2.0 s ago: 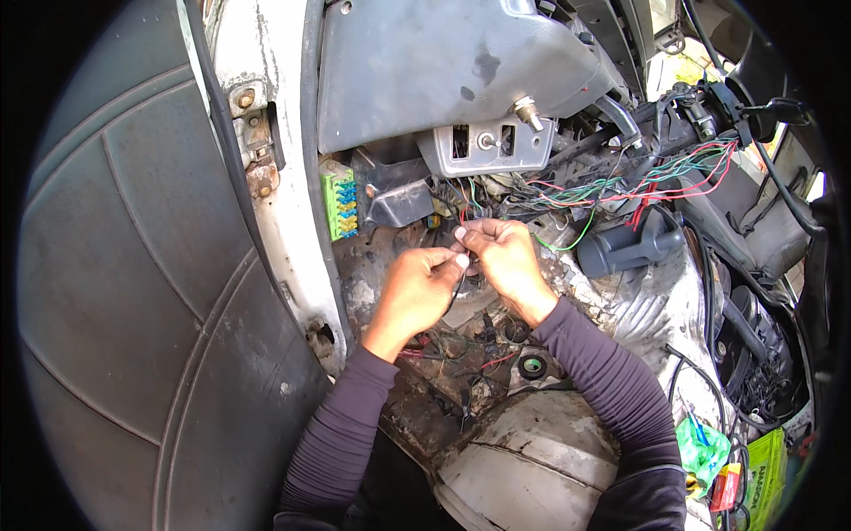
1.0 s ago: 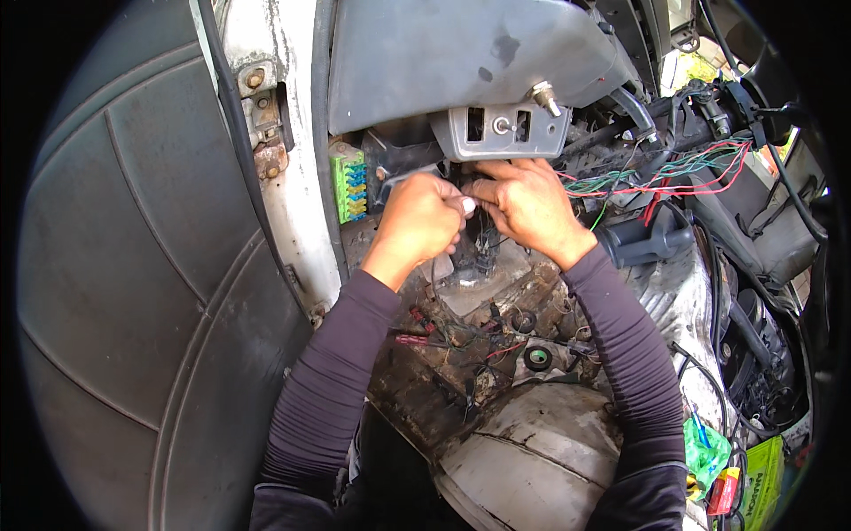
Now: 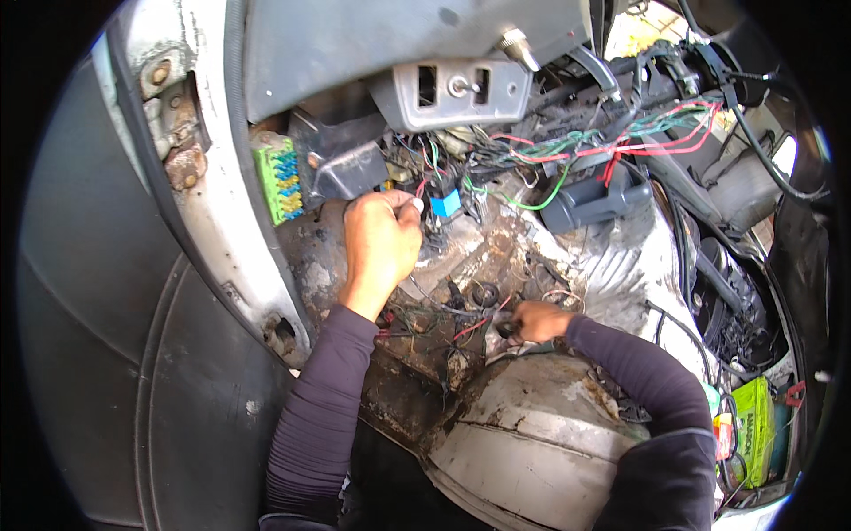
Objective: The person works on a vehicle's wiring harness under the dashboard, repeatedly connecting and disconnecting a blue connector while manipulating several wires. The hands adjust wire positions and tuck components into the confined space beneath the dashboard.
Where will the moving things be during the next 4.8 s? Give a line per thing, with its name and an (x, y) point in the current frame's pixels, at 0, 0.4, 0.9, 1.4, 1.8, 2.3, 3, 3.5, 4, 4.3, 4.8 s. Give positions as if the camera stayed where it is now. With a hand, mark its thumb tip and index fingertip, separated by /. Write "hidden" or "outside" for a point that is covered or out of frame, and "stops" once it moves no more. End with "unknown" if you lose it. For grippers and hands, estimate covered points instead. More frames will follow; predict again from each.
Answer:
black electrical tape roll with green core: (508, 328) (457, 241) (440, 228) (436, 221) (425, 218) (438, 207) (431, 212) (427, 215) (440, 230) (399, 202) (409, 212)
thin red and black spliced wire: (416, 208) (419, 201) (411, 197) (411, 200) (401, 203) (409, 206) (411, 219) (412, 228) (417, 217) stops
left hand: (412, 200)/(413, 207) (417, 194)/(413, 198) (415, 195)/(400, 183) (405, 198)/(397, 197) (397, 198)/(387, 185) (410, 201)/(413, 200) (450, 201)/(464, 216) (410, 183)/(416, 199) (414, 218)/(409, 217) (422, 211)/(422, 233) (411, 196)/(424, 216)
right hand: (514, 341)/(524, 333) (464, 249)/(476, 248) (438, 241)/(454, 233) (436, 234)/(447, 225) (427, 229)/(436, 223) (444, 216)/(458, 200) (461, 199)/(435, 176) (413, 226)/(438, 204) (444, 240)/(454, 205) (453, 213)/(433, 179) (421, 234)/(429, 206)

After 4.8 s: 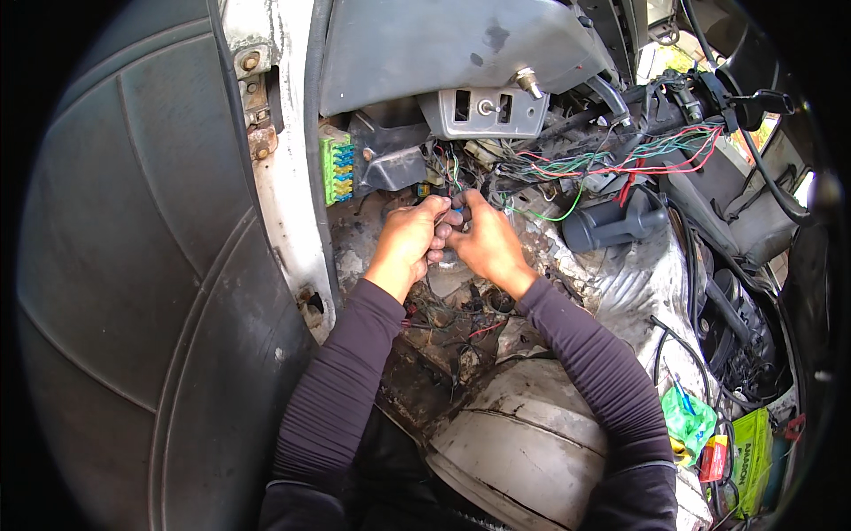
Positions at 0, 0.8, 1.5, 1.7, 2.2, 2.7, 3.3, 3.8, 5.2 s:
black electrical tape roll with green core: (442, 208) (455, 222) (457, 232) (476, 246) (454, 241) (419, 240) (419, 240) (465, 242) (498, 267)
thin red and black spliced wire: (443, 219) (438, 222) (438, 241) (445, 244) (434, 263) (438, 253) (440, 250) (443, 249) (369, 230)
left hand: (444, 198)/(454, 216) (435, 204)/(447, 233) (434, 222)/(450, 241) (452, 249)/(449, 247) (443, 236)/(456, 251) (434, 231)/(450, 252) (440, 233)/(453, 253) (443, 237)/(447, 261) (447, 180)/(461, 177)
right hand: (449, 232)/(459, 209) (457, 238)/(454, 208) (462, 251)/(459, 222) (468, 261)/(469, 233) (458, 260)/(457, 234) (459, 257)/(453, 223) (455, 233)/(453, 226) (453, 248)/(460, 251) (481, 242)/(471, 242)

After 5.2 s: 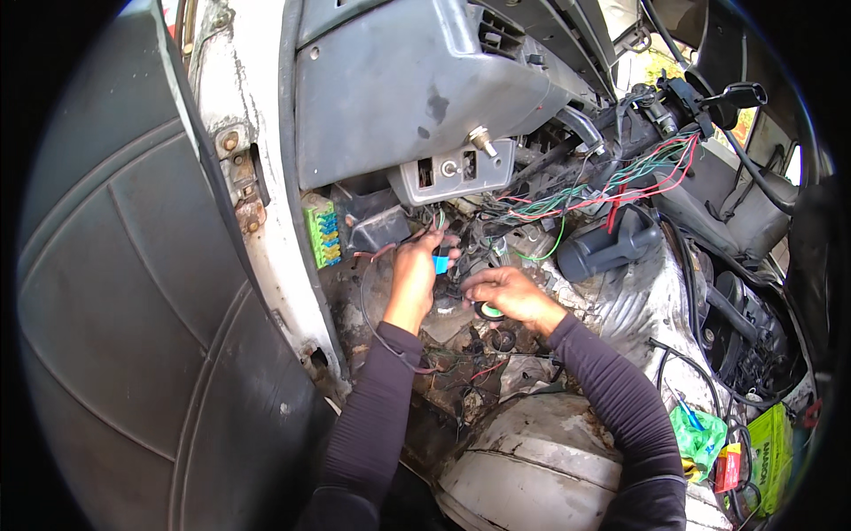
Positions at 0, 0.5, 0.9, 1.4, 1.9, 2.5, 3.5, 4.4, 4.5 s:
black electrical tape roll with green core: (491, 311) (461, 262) (472, 261) (486, 260) (472, 257) (453, 253) hidden hidden hidden
blue connector with wire bundle: (440, 263) (442, 252) (449, 261) (463, 262) (449, 267) (436, 269) (435, 264) (463, 257) (462, 256)
thin red and black spliced wire: (363, 285) (383, 278) (432, 293) (443, 302) (425, 299) (421, 297) (417, 298) (440, 273) (430, 280)
left hand: (433, 232)/(447, 226) (433, 237)/(431, 220) (460, 254)/(448, 223) (435, 246)/(449, 237) (439, 214)/(455, 214) (420, 225)/(434, 221) (433, 222)/(437, 223) (434, 230)/(453, 217) (428, 229)/(447, 217)
right hand: (471, 288)/(463, 288) (450, 234)/(443, 228) (462, 246)/(461, 231) (464, 245)/(464, 234) (454, 252)/(458, 237) (444, 221)/(451, 243) (449, 227)/(459, 230) (426, 234)/(433, 221) (449, 206)/(453, 202)

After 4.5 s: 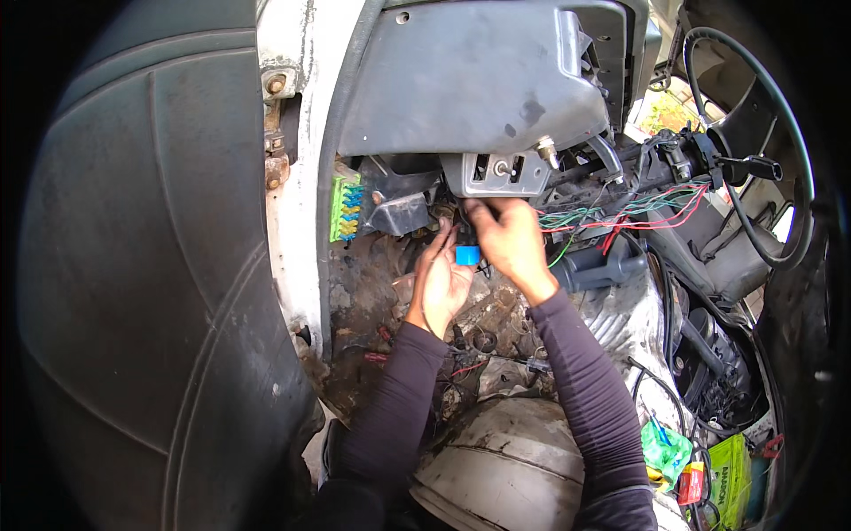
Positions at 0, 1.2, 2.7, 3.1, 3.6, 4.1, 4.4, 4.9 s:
blue connector with wire bundle: (467, 254) (452, 258) (430, 256) stops
thin red and black spliced wire: (429, 272) (392, 280) (374, 272) stops
small black tie strip: hidden hidden (488, 374) (485, 355) (483, 355) (480, 350) (438, 305) (426, 227)
left hand: (438, 221)/(459, 212) (433, 224)/(440, 210) (475, 369)/(476, 364) (474, 357)/(468, 353) (470, 364)/(461, 333) (477, 359)/(456, 338) (430, 303)/(427, 294) (429, 222)/(417, 218)
right hand: (471, 202)/(472, 200) (513, 368)/(513, 368) (496, 364)/(486, 361) (491, 362)/(478, 353) (489, 359)/(481, 356) (487, 352)/(476, 344) (482, 311)/(472, 310) (447, 225)/(443, 225)

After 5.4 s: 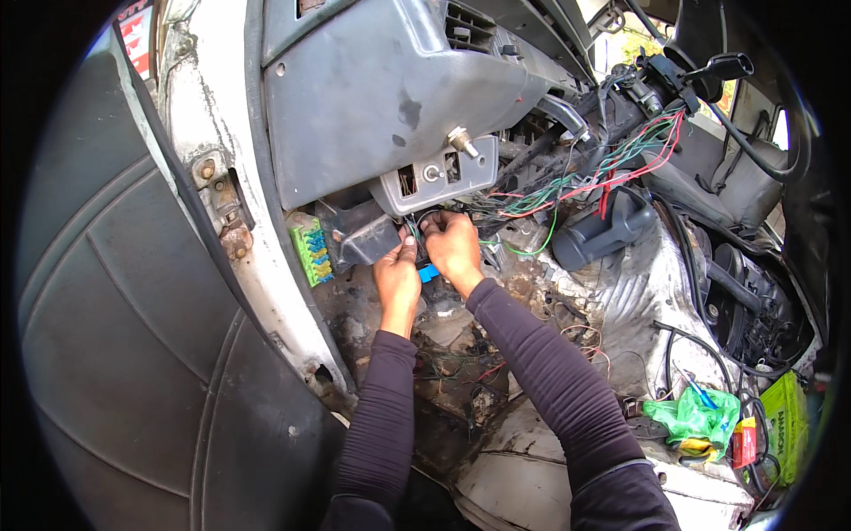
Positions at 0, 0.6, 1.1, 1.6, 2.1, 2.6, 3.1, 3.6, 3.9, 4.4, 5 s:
left hand: (413, 236)/(416, 229) (415, 232)/(414, 228) (412, 229)/(411, 224) (398, 223)/(409, 237) (408, 222)/(419, 221) (408, 221)/(412, 216) (403, 227)/(408, 223) (410, 225)/(416, 225) (395, 219)/(395, 216) (407, 219)/(411, 216) (408, 220)/(415, 228)
right hand: (428, 224)/(427, 224) (424, 226)/(424, 223) (421, 225)/(421, 228) (421, 232)/(418, 228) (414, 216)/(406, 214) (409, 216)/(404, 212) (410, 217)/(416, 224) (421, 212)/(417, 221) (420, 223)/(414, 217) (418, 217)/(415, 210) (412, 213)/(409, 219)

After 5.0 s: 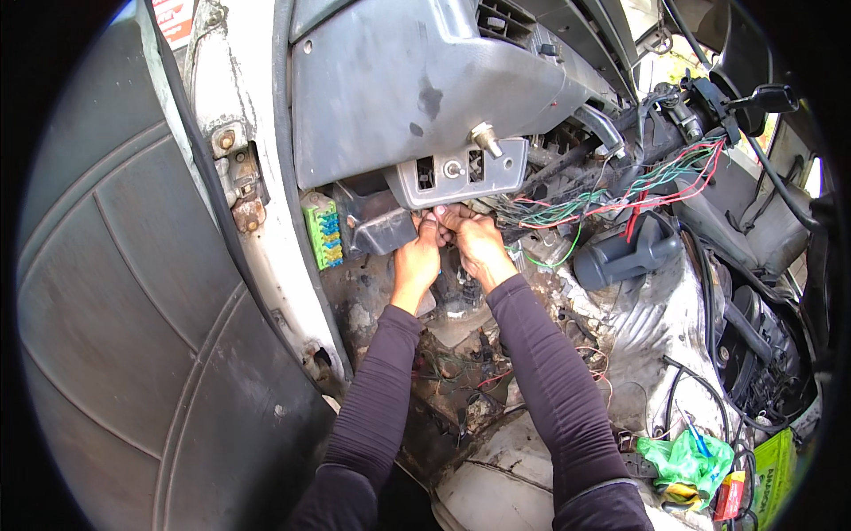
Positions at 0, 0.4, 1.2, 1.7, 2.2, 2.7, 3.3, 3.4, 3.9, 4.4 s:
blue connector with wire bundle: (445, 267) (441, 268) hidden hidden (475, 259) hidden hidden hidden (466, 259) (453, 265)
left hand: (429, 215)/(436, 224) (430, 215)/(438, 225) (439, 217)/(434, 212) (438, 215)/(440, 220) (442, 210)/(445, 213) (441, 212)/(439, 216) (452, 217)/(450, 211) (455, 219)/(451, 214) (447, 213)/(450, 218) (437, 220)/(438, 222)
right hand: (434, 208)/(431, 214) (441, 213)/(439, 214) (450, 206)/(447, 215) (449, 206)/(444, 204) (454, 211)/(452, 203) (461, 208)/(456, 203) (455, 202)/(452, 204) (459, 200)/(451, 208) (454, 207)/(451, 205) (455, 239)/(455, 239)

